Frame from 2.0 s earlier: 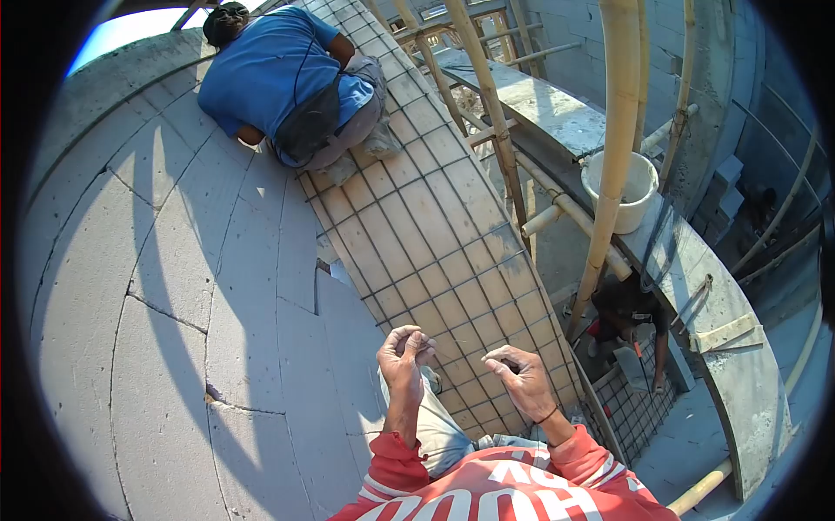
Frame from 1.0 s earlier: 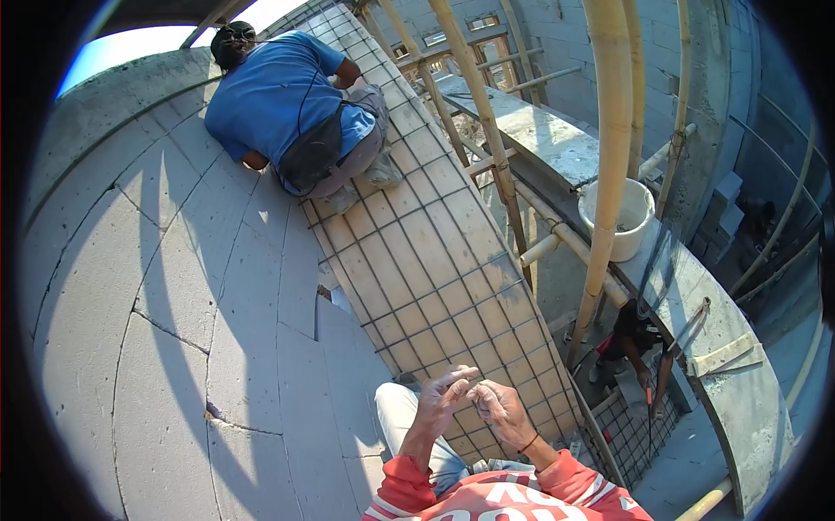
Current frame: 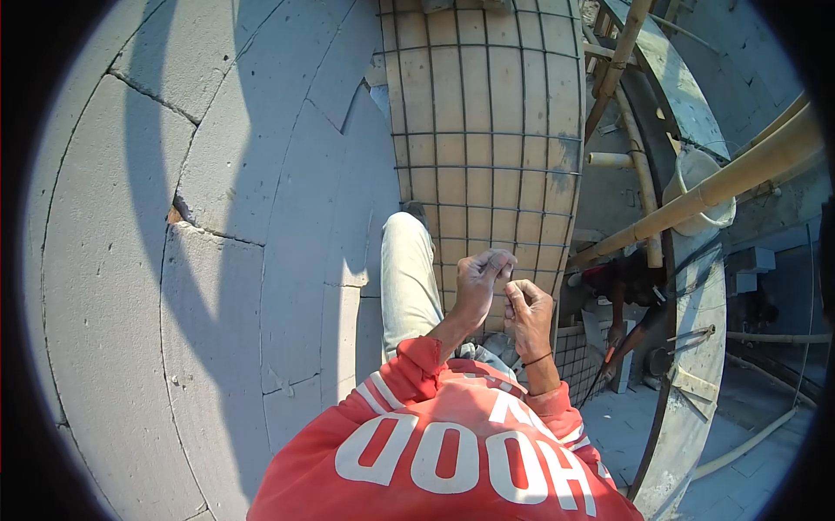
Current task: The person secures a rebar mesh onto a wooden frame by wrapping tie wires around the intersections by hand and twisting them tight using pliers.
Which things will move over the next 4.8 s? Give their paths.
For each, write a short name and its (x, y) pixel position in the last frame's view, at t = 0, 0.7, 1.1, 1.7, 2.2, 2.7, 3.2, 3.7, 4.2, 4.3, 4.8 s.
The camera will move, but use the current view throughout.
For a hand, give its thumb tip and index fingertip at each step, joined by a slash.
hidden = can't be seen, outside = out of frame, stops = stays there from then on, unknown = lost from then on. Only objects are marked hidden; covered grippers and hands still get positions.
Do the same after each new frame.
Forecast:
thin tie wire: (508, 279) (470, 223) (456, 182) (440, 172) stops
left hand: (503, 252)/(512, 259) (467, 201)/(465, 204) (426, 169)/(422, 166) (431, 161)/(427, 166) (432, 165)/(431, 162) (431, 164)/(433, 161) (431, 167)/(433, 163) (432, 169)/(433, 163) (432, 163)/(433, 159) (430, 159)/(432, 154) (424, 106)/(416, 90)
right hand: (509, 282)/(505, 290) (478, 228)/(476, 230) (464, 186)/(466, 188) (445, 172)/(446, 169) (437, 170)/(438, 171) (433, 169)/(434, 169) (437, 170)/(435, 171) (434, 167)/(440, 167) (442, 167)/(445, 173) (443, 173)/(444, 180) (442, 167)/(437, 172)

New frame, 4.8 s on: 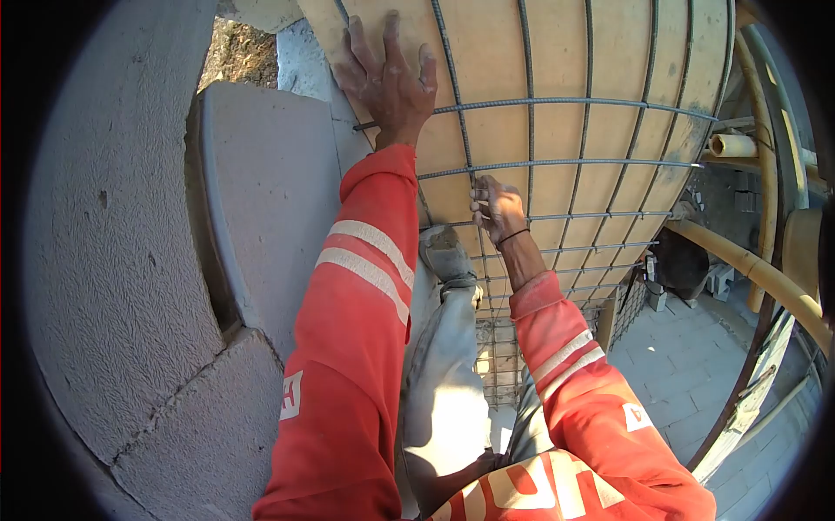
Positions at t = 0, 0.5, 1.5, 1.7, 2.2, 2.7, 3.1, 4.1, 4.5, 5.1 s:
metal tying pliers: (758, 387) (758, 387) (738, 401) (748, 397) (548, 261) (515, 208) (507, 204) (486, 220) (501, 212) (482, 227)
thin tie wire: (472, 180) (497, 189) (482, 186) (482, 186) (482, 186) (482, 186) (482, 186) (474, 175) stops
left hand: (422, 50)/(391, 15) (433, 46)/(406, 8) (434, 51)/(413, 11) (430, 52)/(409, 14) (428, 55)/(403, 15) (419, 57)/(393, 16) stops
right hand: (483, 171)/(476, 183) (537, 189)/(539, 204) (754, 377)/(747, 389) (739, 399)/(738, 391) (565, 298)/(562, 281) (544, 243)/(531, 222) (536, 241)/(519, 221) (485, 249)/(497, 242) (518, 250)/(531, 233) (483, 268)/(474, 265)

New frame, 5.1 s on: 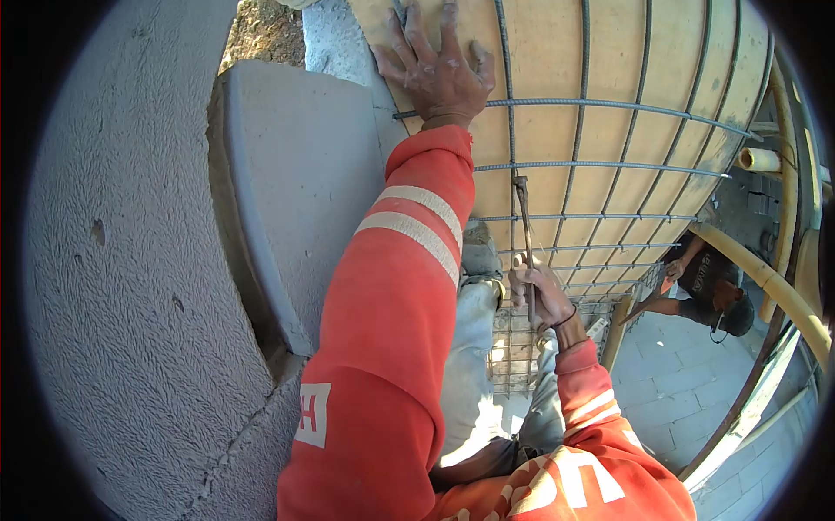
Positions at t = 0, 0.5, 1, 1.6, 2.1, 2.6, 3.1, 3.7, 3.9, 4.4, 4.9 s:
metal tying pliers: (526, 228) (526, 222) (526, 216) (561, 206) (518, 225) (531, 218) (527, 215) (533, 219) (534, 217) (545, 212) (532, 216)
right hand: (522, 268)/(512, 264) (529, 270)/(518, 263) (536, 267)/(536, 245) (574, 238)/(585, 223) (505, 268)/(506, 259) (536, 263)/(519, 252) (527, 254)/(534, 244) (532, 248)/(542, 247) (531, 249)/(544, 249) (548, 251)/(561, 245) (530, 252)/(540, 251)

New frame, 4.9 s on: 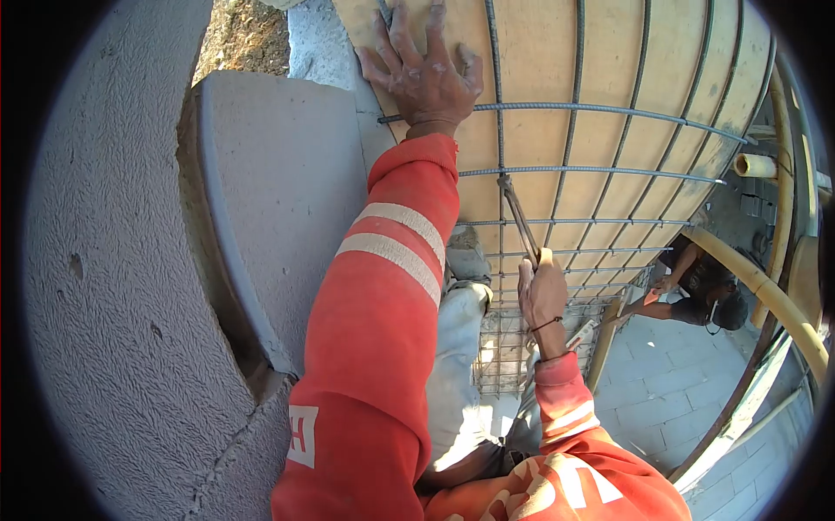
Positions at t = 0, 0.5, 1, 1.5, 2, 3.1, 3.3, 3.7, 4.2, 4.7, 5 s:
metal tying pliers: (521, 221) (507, 226) (519, 222) (516, 227) (522, 228) outside outside outside hidden hidden outside
thin tie wire: hidden hidden hidden hidden hidden hidden hidden (615, 511) outside hidden hidden
right hand: (518, 258)/(529, 257) (501, 269)/(501, 282) (510, 259)/(522, 269) (514, 269)/(517, 268) (538, 258)/(506, 261) (600, 476)/(606, 463) (600, 505)/(604, 499) (629, 509)/(629, 504) outside outside (618, 511)/(643, 498)

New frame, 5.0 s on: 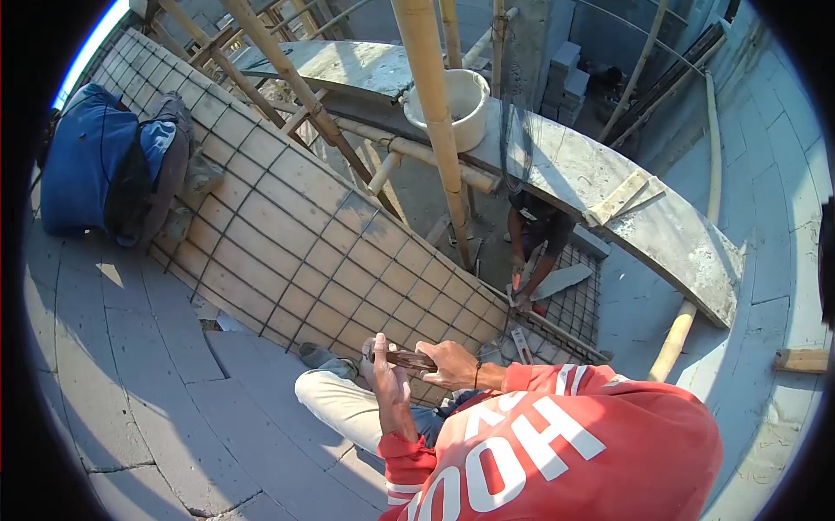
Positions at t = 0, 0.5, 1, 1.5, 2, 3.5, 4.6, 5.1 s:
metal tying pliers: (404, 358) (607, 258) (657, 244) stops
thin tie wire: hidden hidden hidden (384, 321) (378, 344) (391, 365) (335, 316) (330, 296)
left hand: (379, 337)/(376, 337) (369, 349)/(369, 343) (377, 351)/(381, 342) (378, 325)/(385, 321) (361, 349)/(369, 341) (361, 354)/(372, 349) (315, 309)/(314, 308) (308, 305)/(303, 298)
right hand: (421, 374)/(421, 348) (601, 250)/(609, 248) (621, 253)/(626, 249) (383, 317)/(376, 310) (385, 337)/(389, 338) (387, 360)/(402, 372) (345, 313)/(345, 314) (332, 294)/(334, 292)

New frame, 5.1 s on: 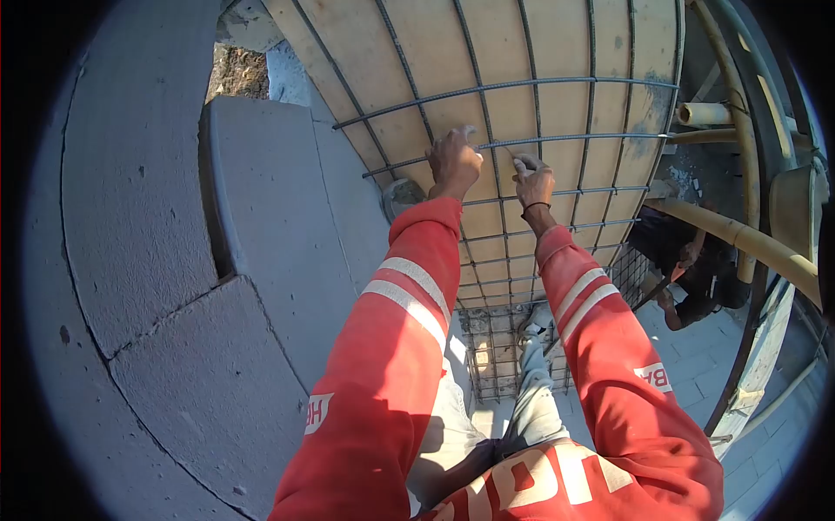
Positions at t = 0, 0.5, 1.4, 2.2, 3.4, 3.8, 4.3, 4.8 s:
thin tie wire: (509, 155) (497, 151) (494, 150) (489, 157) (491, 155) (487, 152) (481, 144) (479, 144)
left hand: (474, 148)/(472, 128) (478, 136)/(472, 133) (491, 147)/(490, 142) (483, 146)/(489, 139) (487, 150)/(487, 139) (483, 149)/(484, 140) stops
right hand: (517, 157)/(518, 155) (503, 146)/(506, 142) (496, 155)/(498, 149) (491, 154)/(497, 150) (484, 161)/(493, 160) (489, 166)/(488, 164) (485, 143)/(484, 141) (482, 140)/(485, 136)

